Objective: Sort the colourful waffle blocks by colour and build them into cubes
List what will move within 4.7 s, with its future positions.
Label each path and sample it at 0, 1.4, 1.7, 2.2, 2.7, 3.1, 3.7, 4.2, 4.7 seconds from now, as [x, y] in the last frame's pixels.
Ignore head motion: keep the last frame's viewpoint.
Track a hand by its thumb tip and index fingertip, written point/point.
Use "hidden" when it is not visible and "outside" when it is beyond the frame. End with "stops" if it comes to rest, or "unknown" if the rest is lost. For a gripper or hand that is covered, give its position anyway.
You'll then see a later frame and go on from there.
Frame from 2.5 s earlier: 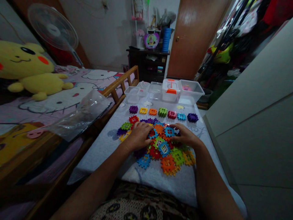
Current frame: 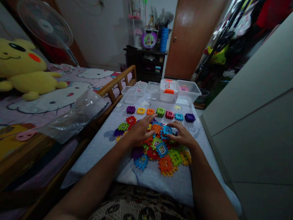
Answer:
light blue waffle block: [167, 131] [177, 121] [179, 115] stops
left hand: [154, 131]/[158, 116] [126, 121]/[125, 119] [127, 122]/[125, 119] [127, 122]/[125, 120] [127, 122]/[125, 120] [128, 123]/[127, 121] stops
right hand: [168, 135]/[166, 127] [176, 126]/[175, 118] [181, 117]/[181, 111] [180, 120]/[180, 114] [178, 121]/[177, 113] [166, 134]/[166, 128] [167, 132]/[166, 124] [172, 128]/[172, 124] [174, 134]/[169, 131]

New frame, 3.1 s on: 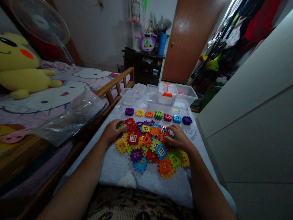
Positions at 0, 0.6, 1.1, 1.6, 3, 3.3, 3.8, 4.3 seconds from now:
orange waffle block: [164, 138] [164, 138] [164, 138] [164, 138] [173, 135] [174, 135] [168, 138] [178, 134]
right hand: [165, 137]/[164, 130] [166, 134]/[165, 127] [171, 130]/[171, 127] [173, 136]/[168, 133] [175, 132]/[176, 132] [169, 136]/[170, 136] [166, 143]/[167, 136] [176, 135]/[179, 130]

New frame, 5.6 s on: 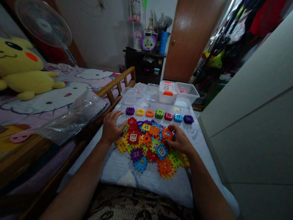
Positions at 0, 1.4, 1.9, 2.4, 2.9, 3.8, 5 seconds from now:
orange waffle block: [167, 134] [162, 132] [162, 133] [158, 124] [150, 112] stops
left hand: [128, 121]/[125, 114] [157, 137]/[161, 127] [161, 139]/[164, 126] [155, 129]/[158, 122] [148, 117]/[148, 112] [148, 118]/[150, 112] [124, 124]/[124, 122]
right hand: [166, 139]/[168, 130] [164, 139]/[163, 127] [165, 139]/[164, 129] [168, 135]/[168, 124] [179, 127]/[180, 121] [179, 127]/[179, 122] [173, 138]/[172, 138]

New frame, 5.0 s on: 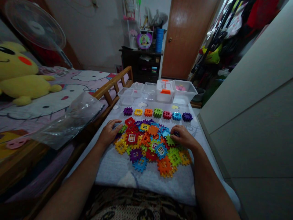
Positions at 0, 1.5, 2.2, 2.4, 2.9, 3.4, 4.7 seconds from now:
lime green waffle block: [123, 129] [121, 129] [116, 121] [128, 125] [149, 132] [151, 134] [153, 133]
lime green waffle block: [170, 140] [171, 133] [172, 132] [169, 132] [167, 132] [166, 132] [155, 134]
left hand: [122, 125]/[122, 123] [121, 133]/[124, 127] [117, 123]/[118, 122] [128, 125]/[129, 121] [150, 135]/[155, 131] [147, 140]/[155, 132] [150, 140]/[155, 127]
right hand: [172, 136]/[171, 136] [172, 130]/[172, 130] [170, 137]/[169, 128] [167, 137]/[167, 127] [166, 137]/[166, 128] [165, 137]/[165, 129] [158, 138]/[157, 128]

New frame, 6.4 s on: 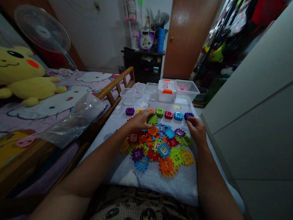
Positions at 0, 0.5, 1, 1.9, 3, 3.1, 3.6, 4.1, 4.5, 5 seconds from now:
lime green waffle block: [152, 120] [158, 111] stops
lime green waffle block: [153, 122] [158, 112] stops
light blue waffle block: [168, 133] [168, 133] [168, 133] [168, 133] [168, 133] [168, 130] [168, 132] [170, 132] [173, 128] [169, 137]
left hand: [151, 125]/[156, 117] [155, 115]/[158, 109] [158, 114]/[162, 108] [157, 115]/[161, 109] [131, 120]/[130, 117] [130, 118]/[131, 117] [131, 120]/[133, 119] [129, 121]/[129, 119] stops
right hand: [186, 121]/[186, 119] [192, 121]/[191, 120] [191, 122]/[190, 121] [190, 121]/[189, 121] [169, 132]/[169, 123] [168, 133]/[167, 124] [171, 134]/[167, 128] [171, 134]/[167, 128] [176, 131]/[174, 128] [173, 130]/[172, 131]

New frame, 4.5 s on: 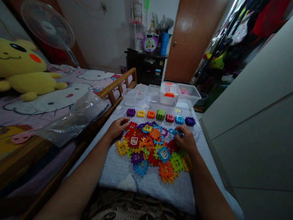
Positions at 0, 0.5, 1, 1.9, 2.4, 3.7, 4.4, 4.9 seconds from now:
light blue waffle block: [174, 132] [170, 142] [171, 138] [172, 137] [170, 143] [177, 139] stops
right hand: [177, 135]/[175, 133] [174, 134]/[173, 135] [172, 141]/[170, 132] [172, 142]/[169, 132] [178, 150]/[166, 135] [175, 144]/[176, 135] [178, 142]/[177, 134] [175, 141]/[175, 134]

